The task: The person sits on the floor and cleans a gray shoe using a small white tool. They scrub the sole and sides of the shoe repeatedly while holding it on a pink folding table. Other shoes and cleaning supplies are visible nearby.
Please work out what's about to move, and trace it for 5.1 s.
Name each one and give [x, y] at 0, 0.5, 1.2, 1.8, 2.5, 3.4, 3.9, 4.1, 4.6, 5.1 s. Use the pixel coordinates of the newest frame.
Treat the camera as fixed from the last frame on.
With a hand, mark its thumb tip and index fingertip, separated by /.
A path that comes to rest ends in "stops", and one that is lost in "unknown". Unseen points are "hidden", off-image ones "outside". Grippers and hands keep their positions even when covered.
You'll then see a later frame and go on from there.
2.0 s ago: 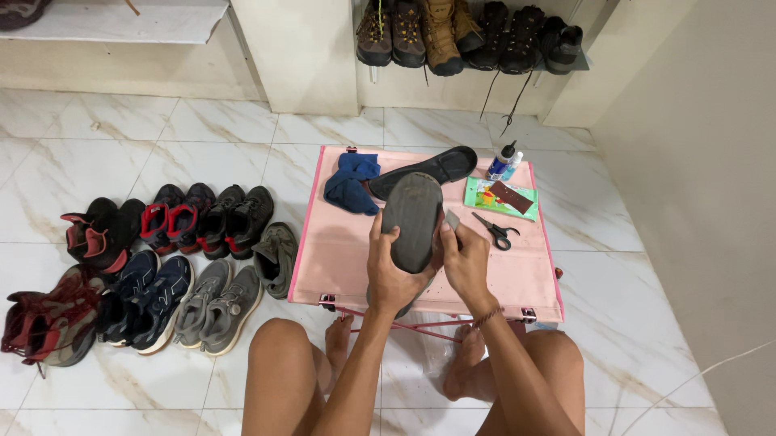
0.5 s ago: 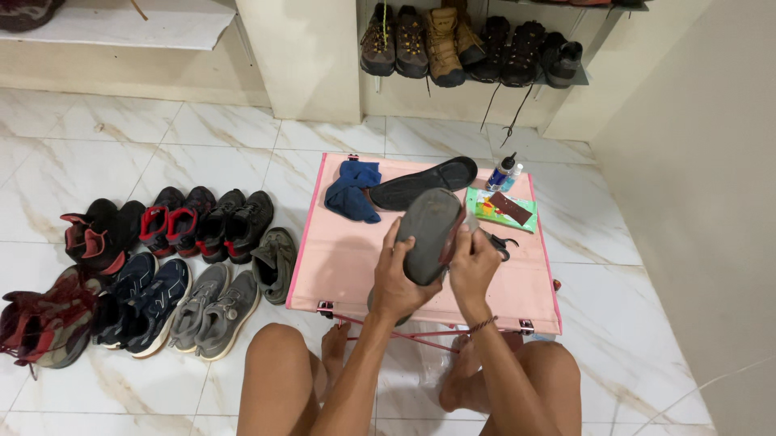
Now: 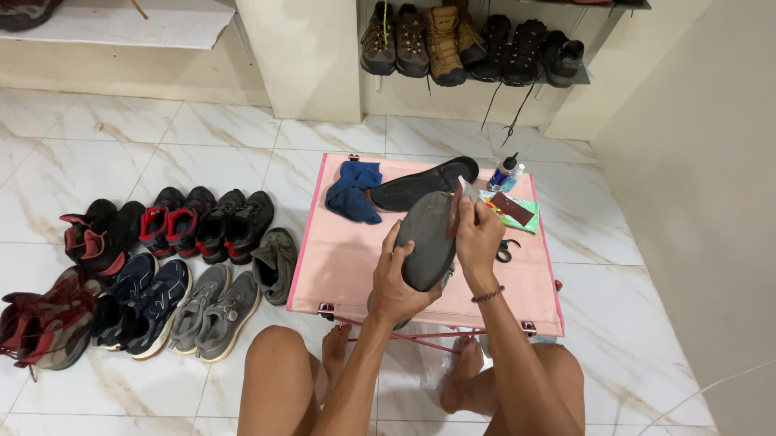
folded brown and white sandpaper piece: [461, 199] [458, 185] [462, 211] [459, 211] [463, 209] [467, 201] [464, 185] [458, 227] [447, 225] [462, 203]
right hand: [468, 202]/[466, 225] [468, 187]/[464, 216] [469, 217]/[465, 242] [465, 213]/[462, 238] [469, 214]/[468, 236] [471, 205]/[475, 228] [472, 188]/[473, 210] [459, 228]/[457, 253] [450, 233]/[448, 257] [469, 206]/[463, 226]

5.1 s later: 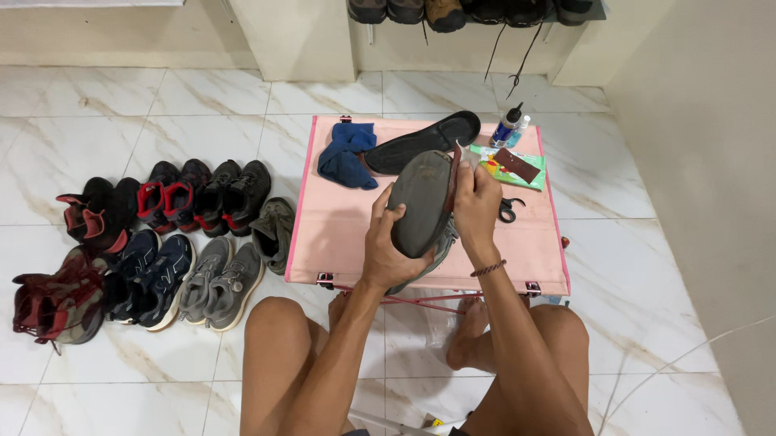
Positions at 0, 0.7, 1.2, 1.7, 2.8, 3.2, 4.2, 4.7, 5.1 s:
gray-green shoe: [422, 206] [422, 200] [424, 194] [426, 193] [432, 193] [431, 194] [435, 195] [431, 195] [425, 196]
folded brown and white sandpaper piece: [460, 163] [478, 208] [486, 203] [481, 210] [468, 188] [472, 190] [470, 194] [461, 207] [453, 202]
left hand: [434, 247]/[407, 212] [424, 259]/[400, 189] [428, 256]/[387, 193] [427, 261]/[390, 189] [433, 261]/[398, 191] [432, 260]/[398, 191] [431, 263]/[400, 191] [430, 263]/[398, 191] [429, 265]/[392, 195]
right hand: [467, 167]/[461, 189] [477, 202]/[470, 215] [481, 206]/[475, 213] [476, 217]/[470, 212] [462, 184]/[470, 186] [462, 183]/[460, 207] [470, 191]/[462, 213] [461, 198]/[455, 218] [453, 200]/[450, 218]

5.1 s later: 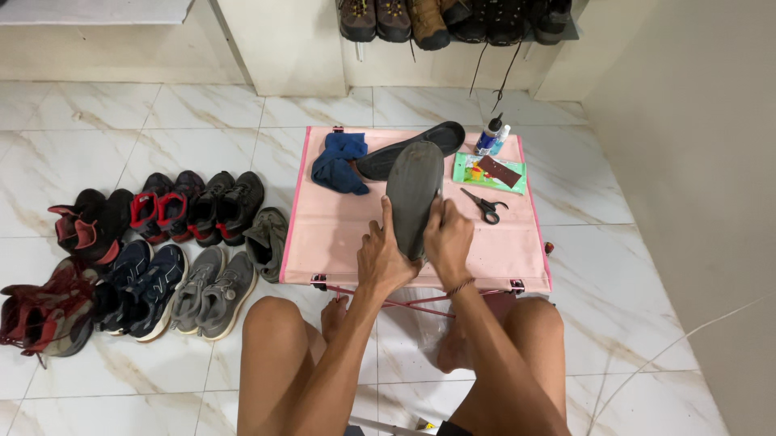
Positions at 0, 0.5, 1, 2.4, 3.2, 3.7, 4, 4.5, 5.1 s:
gray-green shoe: [413, 197] [407, 195] [408, 199] [410, 195] [418, 203] [425, 210] [430, 213] [427, 201] [412, 215]
folded brown and white sandpaper piece: [440, 203] [434, 189] [437, 192] [441, 180] [436, 188] [466, 208] [461, 198] [474, 195] [467, 221]
left hand: [419, 263]/[383, 197] [418, 261]/[378, 197] [415, 263]/[378, 199] [420, 249]/[392, 207] [422, 252]/[405, 207] [433, 250]/[423, 228] [425, 264]/[435, 230] [424, 226]/[410, 204] [410, 202]/[383, 162]
right hand: [440, 201]/[438, 218] [435, 189]/[434, 206] [437, 185]/[437, 203] [437, 171]/[439, 190] [433, 186]/[438, 202] [469, 196]/[467, 206] [463, 185]/[451, 192] [485, 186]/[470, 194] [464, 210]/[460, 213]

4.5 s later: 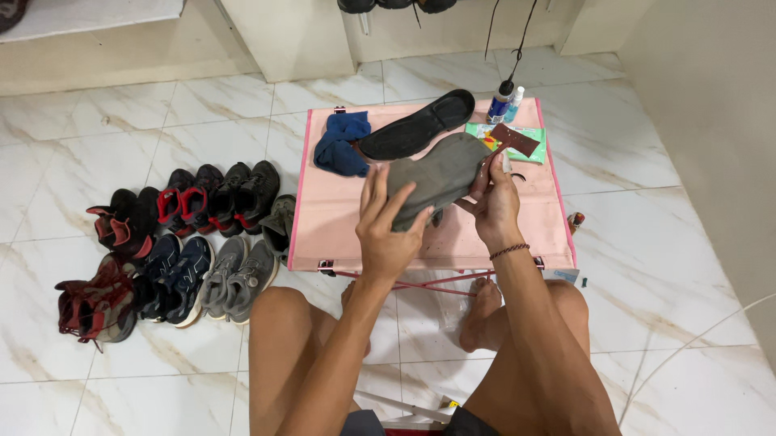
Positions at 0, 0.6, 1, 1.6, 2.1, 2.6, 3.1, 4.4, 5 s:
gray-green shoe: [433, 178] [414, 194] [405, 205] [405, 206] [406, 205] [402, 210] [396, 207] [408, 208] [414, 209]
folded brown and white sandpaper piece: [487, 167] [479, 196] [425, 186] [442, 194] [446, 192] [428, 179] [427, 190] [450, 195] [467, 192]
left hand: [427, 205]/[410, 183] [411, 180]/[379, 139] [409, 188]/[382, 149] [409, 199]/[382, 156] [406, 195]/[381, 149] [403, 196]/[375, 150] [395, 193]/[370, 146] [397, 201]/[378, 160] [404, 197]/[384, 159]
right hand: [498, 156]/[482, 166] [475, 185]/[471, 188] [428, 181]/[430, 179] [439, 192]/[442, 191] [443, 191]/[450, 190] [416, 179]/[424, 177] [427, 192]/[433, 191] [447, 199]/[451, 194] [462, 197]/[465, 191]

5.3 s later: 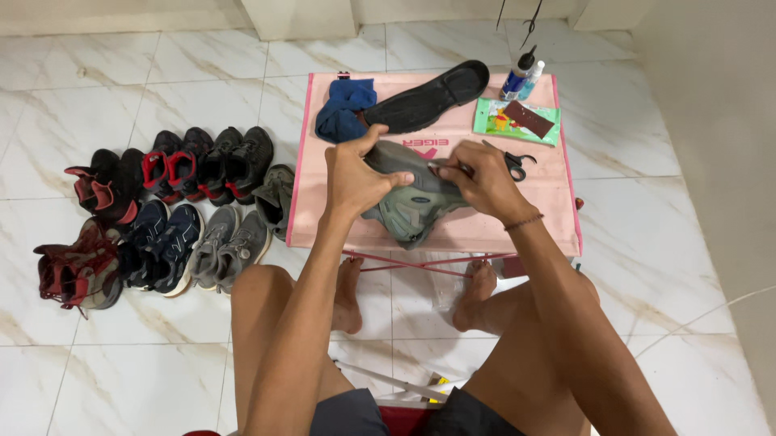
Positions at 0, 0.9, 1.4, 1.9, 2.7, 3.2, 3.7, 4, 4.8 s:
folded brown and white sandpaper piece: [445, 168] [435, 173] [448, 178] [467, 183] [435, 178] [430, 182] [425, 166] [457, 181] [417, 174]
left hand: [411, 177]/[387, 128] [413, 183]/[392, 135] [405, 184]/[386, 138] [408, 187]/[387, 142] [406, 189]/[382, 143] stops
right hand: [439, 170]/[446, 171] [434, 177]/[443, 173] [447, 180]/[455, 178] [465, 187]/[474, 184] [434, 183]/[443, 181] [429, 182]/[438, 182] [426, 171]/[436, 169] [461, 184]/[468, 183] [417, 179]/[424, 177]

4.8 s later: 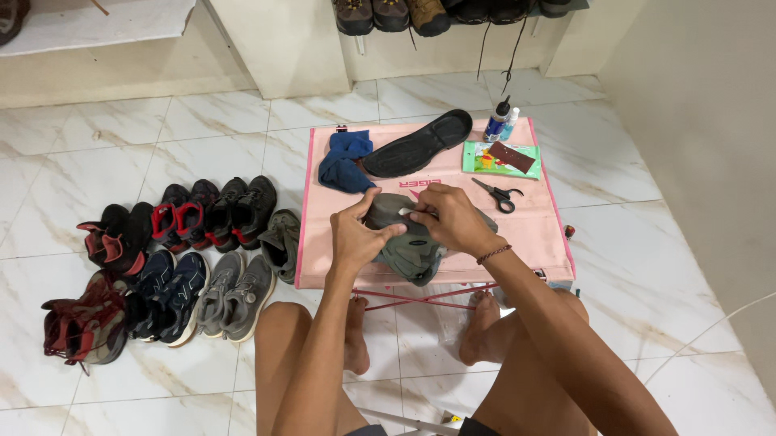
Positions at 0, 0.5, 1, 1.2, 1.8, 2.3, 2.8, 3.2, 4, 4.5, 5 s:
gray-green shoe: [412, 240] [411, 236] [422, 231] [415, 234] [421, 233] [424, 233] [432, 233] [431, 237] [433, 236] [431, 246] [437, 247]
folded brown and white sandpaper piece: [412, 212] [413, 212] [432, 195] [425, 206] [457, 211] [456, 208] [475, 209] [454, 205] [463, 208] [413, 199] [412, 196]
left hand: [404, 230]/[379, 188] [402, 229]/[376, 190] [407, 229]/[383, 189] [407, 230]/[381, 191] [413, 231]/[387, 189] [417, 236]/[391, 193] [418, 237]/[392, 193] [419, 243]/[392, 198] [425, 242]/[379, 183] [423, 245]/[370, 187] [428, 246]/[381, 189]
right hand: [413, 217]/[419, 215] [419, 214]/[422, 214] [436, 200]/[442, 198] [426, 211]/[432, 210] [453, 213]/[462, 217] [456, 207]/[462, 211] [479, 209]/[484, 213] [451, 205]/[460, 207] [458, 209]/[470, 212] [410, 200]/[422, 209] [409, 195]/[420, 203]

